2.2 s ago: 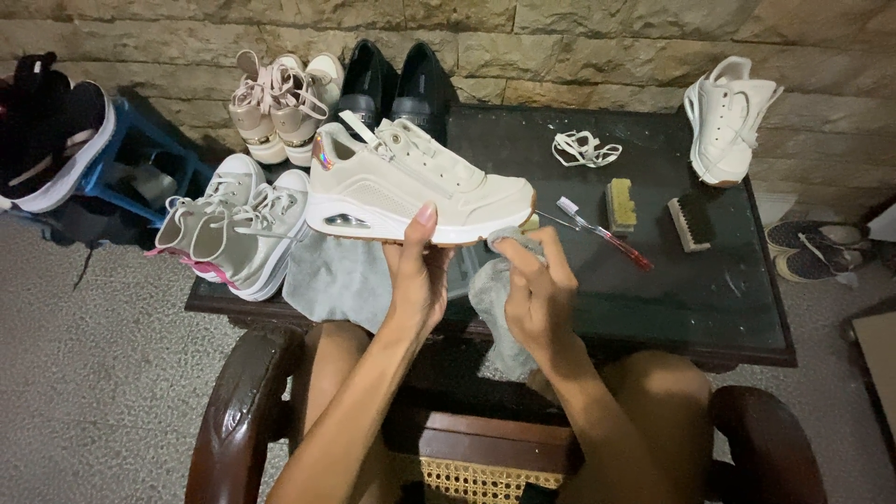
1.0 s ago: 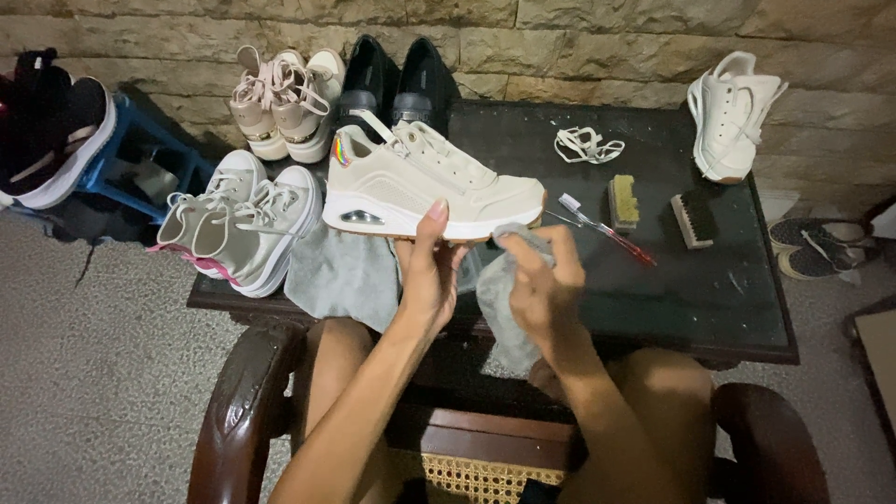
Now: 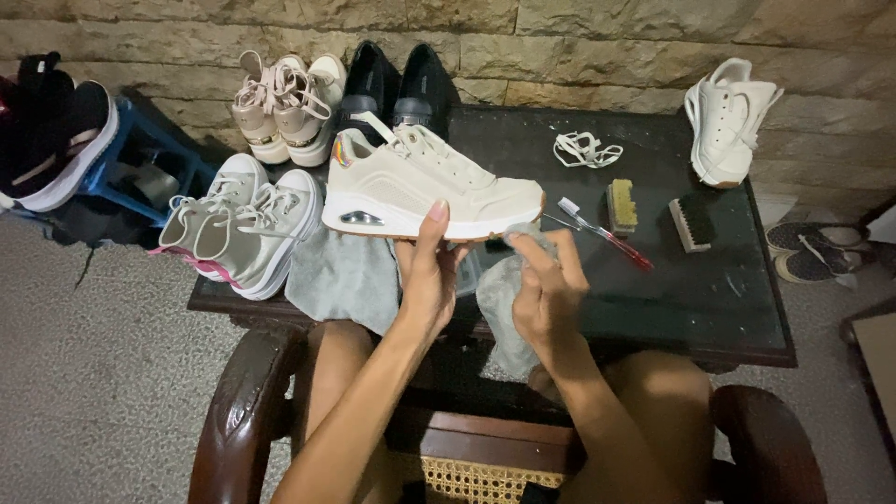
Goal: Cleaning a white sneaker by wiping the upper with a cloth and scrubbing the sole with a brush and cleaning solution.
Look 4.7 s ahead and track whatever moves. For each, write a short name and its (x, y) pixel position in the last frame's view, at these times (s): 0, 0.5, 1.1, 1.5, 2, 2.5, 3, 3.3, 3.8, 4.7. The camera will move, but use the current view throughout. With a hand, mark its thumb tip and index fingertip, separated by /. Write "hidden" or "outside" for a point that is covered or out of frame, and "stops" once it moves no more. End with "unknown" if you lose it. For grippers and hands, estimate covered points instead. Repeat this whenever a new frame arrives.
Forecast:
white sneaker with iridescent heel: (428, 189) (426, 188) (415, 183) (409, 183) (418, 187) (424, 190) stops
grey cleaning cloth: (507, 297) (495, 300) (489, 302) (513, 296) (508, 295) (510, 295) (504, 299) (496, 302) stops
left hand: (445, 184)/(425, 184) (426, 186)/(422, 190) (443, 182)/(401, 187) (412, 186)/(408, 187) (423, 191)/(416, 191) (441, 191)/(417, 183) (437, 188)/(410, 179) (466, 196)/(419, 178) (451, 197)/(412, 180) (453, 197)/(424, 184)
right hand: (535, 256)/(506, 239) (508, 265)/(492, 237) (505, 262)/(489, 233) (551, 241)/(547, 209) (520, 240)/(518, 220) (529, 241)/(520, 229) (526, 246)/(516, 235) (505, 261)/(491, 242) (497, 264)/(470, 244) (507, 260)/(495, 254)

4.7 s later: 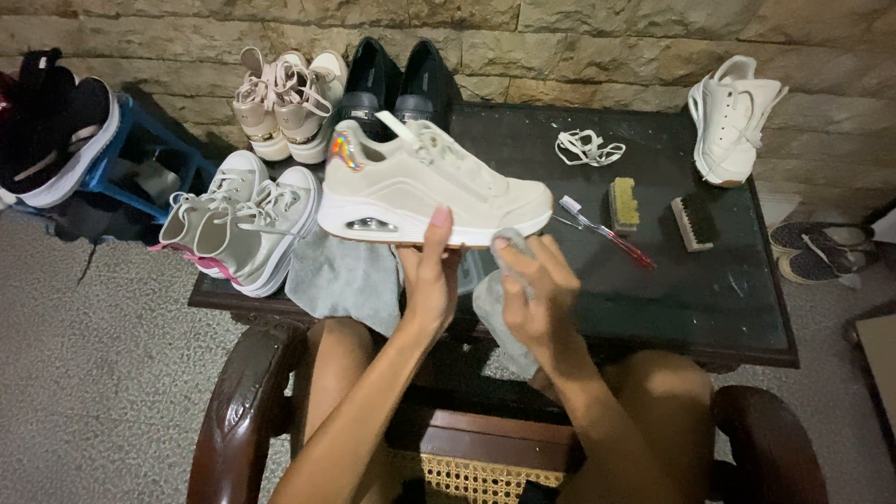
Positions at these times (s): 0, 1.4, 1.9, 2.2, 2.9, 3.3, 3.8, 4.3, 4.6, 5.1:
white sneaker with iridescent heel: (430, 189) (441, 190) (440, 192) (439, 189) (478, 189) (484, 202) (489, 198) stops
left hand: (453, 194)/(425, 181) (420, 221)/(434, 194) (426, 224)/(433, 190) (405, 217)/(427, 187) (358, 238)/(448, 175) (397, 214)/(441, 180) (409, 201)/(448, 179) (427, 206)/(429, 168) (424, 202)/(449, 178) (411, 198)/(455, 180)
right hand: (508, 258)/(495, 252) (522, 250)/(511, 231) (494, 249)/(482, 228) (472, 257)/(457, 236) (509, 243)/(508, 218) (499, 247)/(485, 232) (499, 248)/(479, 234) (482, 263)/(456, 250) (488, 261)/(461, 250) (507, 250)/(487, 234)

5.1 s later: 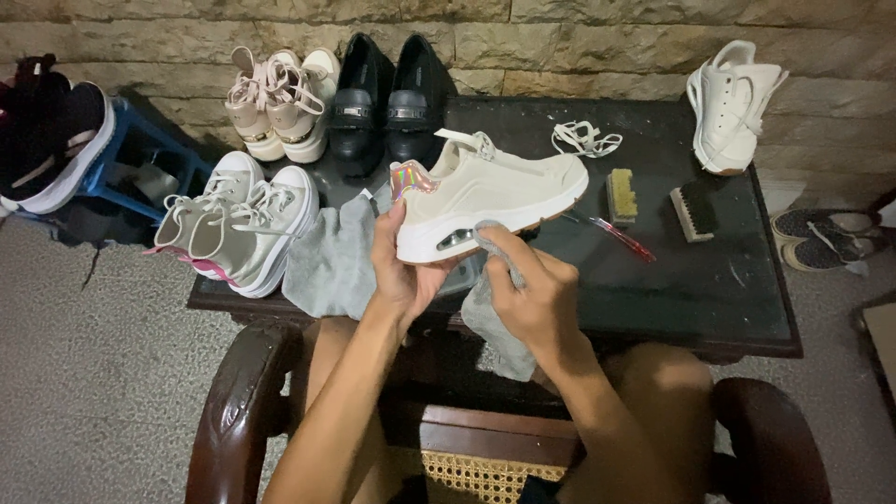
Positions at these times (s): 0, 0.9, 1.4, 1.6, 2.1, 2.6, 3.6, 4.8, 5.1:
white sneaker with iridescent heel: (486, 195) (490, 201) (490, 203) (491, 205) (494, 209) (478, 204) (485, 204) (472, 200) (465, 206)
grey cleaning cloth: (494, 308) (491, 314) (495, 310) (497, 313) (487, 326) (509, 306) (498, 311) (526, 312) (545, 304)
left hand: (403, 194)/(448, 175) (414, 204)/(426, 169) (411, 210)/(425, 173) (416, 210)/(428, 174) (445, 219)/(451, 181) (390, 206)/(411, 174) (406, 208)/(421, 171) (375, 196)/(407, 161) (352, 202)/(390, 159)
right hand: (500, 246)/(479, 230) (488, 261)/(464, 256) (508, 241)/(491, 231) (509, 242)/(489, 228) (468, 268)/(442, 254) (532, 231)/(512, 223) (506, 242)/(487, 233) (534, 227)/(515, 223) (591, 205)/(577, 204)

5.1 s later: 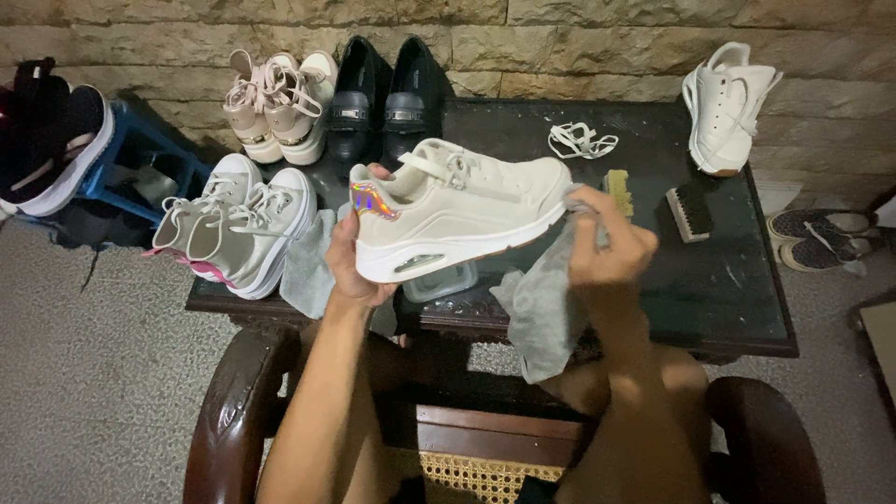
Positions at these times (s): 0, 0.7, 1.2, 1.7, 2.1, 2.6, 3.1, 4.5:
white sneaker with iridescent heel: (461, 207) (465, 211) (456, 177) (433, 187) (451, 197) (434, 186) (439, 186) (433, 180)
grey cleaning cloth: (540, 304) (541, 316) (520, 299) (527, 295) (524, 296) (514, 298) (503, 305) (494, 303)
left hand: (348, 204)/(386, 161) (338, 172)/(421, 165) (431, 205)/(427, 179) (368, 187)/(423, 163) (394, 190)/(457, 183) (383, 184)/(441, 174) (387, 181)/(447, 173) (387, 184)/(430, 170)
right hand: (585, 206)/(571, 205) (568, 206)/(567, 183) (548, 223)/(581, 188) (545, 211)/(540, 194) (529, 225)/(540, 197) (506, 244)/(513, 225) (492, 259)/(493, 242) (485, 255)/(480, 241)

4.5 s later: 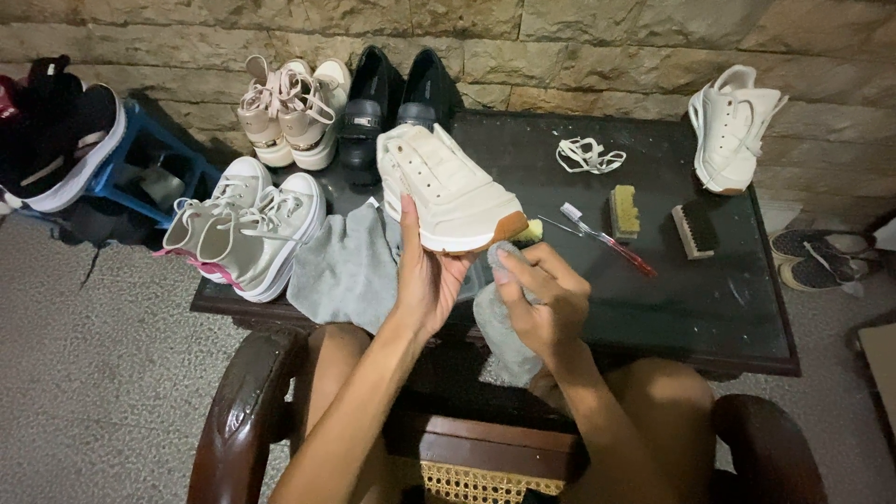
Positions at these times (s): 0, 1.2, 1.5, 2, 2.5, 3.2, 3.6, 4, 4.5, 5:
white sneaker with iridescent heel: (448, 190) (475, 207) (474, 206) (463, 202) (456, 200) (426, 192) (432, 190) (429, 187) (431, 190) (446, 202)
grey cleaning cloth: (505, 315) (526, 302) (528, 303) (527, 312) (528, 312) (525, 308) (516, 309) (512, 313) (514, 312) (503, 317)
left hand: (404, 193)/(444, 180) (447, 198)/(482, 201) (449, 198)/(478, 199) (455, 196)/(467, 199) (451, 190)/(456, 196) (433, 188)/(425, 181) (434, 198)/(428, 186) (398, 183)/(426, 174) (414, 189)/(426, 185) (397, 205)/(434, 188)
right hand: (498, 267)/(494, 252) (532, 244)/(569, 218) (532, 247)/(568, 223) (532, 251)/(562, 242) (558, 226)/(559, 239) (530, 233)/(532, 222) (529, 237)/(528, 222) (512, 250)/(511, 239) (525, 238)/(527, 223) (513, 242)/(513, 224)

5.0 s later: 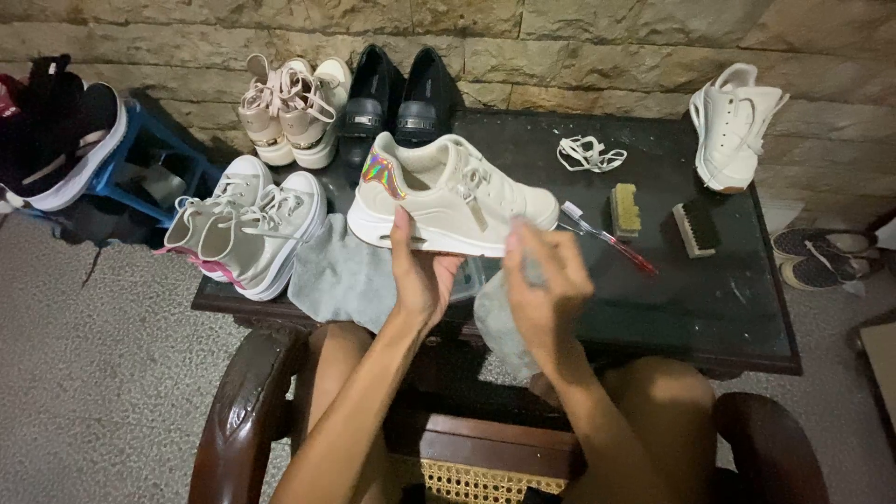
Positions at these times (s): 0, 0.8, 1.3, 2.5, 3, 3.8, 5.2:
white sneaker with iridescent heel: (448, 200) (501, 228) (472, 222) (455, 203) (476, 191) (440, 171) (521, 207)
grey cleaning cloth: (505, 314) (537, 315) (577, 266) (540, 307) stops
large yellow-bristled scrub brush: (520, 235) (520, 235) (520, 235) (520, 235) (520, 235) (511, 231) (649, 161)
left hand: (399, 203)/(437, 186) (424, 215)/(491, 221) (447, 211)/(508, 214) (488, 212)/(467, 193) (411, 196)/(419, 176) (363, 187)/(377, 177) (427, 210)/(445, 197)
right hand: (515, 239)/(516, 222) (523, 239)/(557, 200) (604, 207)/(686, 176) (541, 237)/(539, 191) (602, 185)/(550, 175) (504, 249)/(504, 240) (652, 186)/(631, 172)

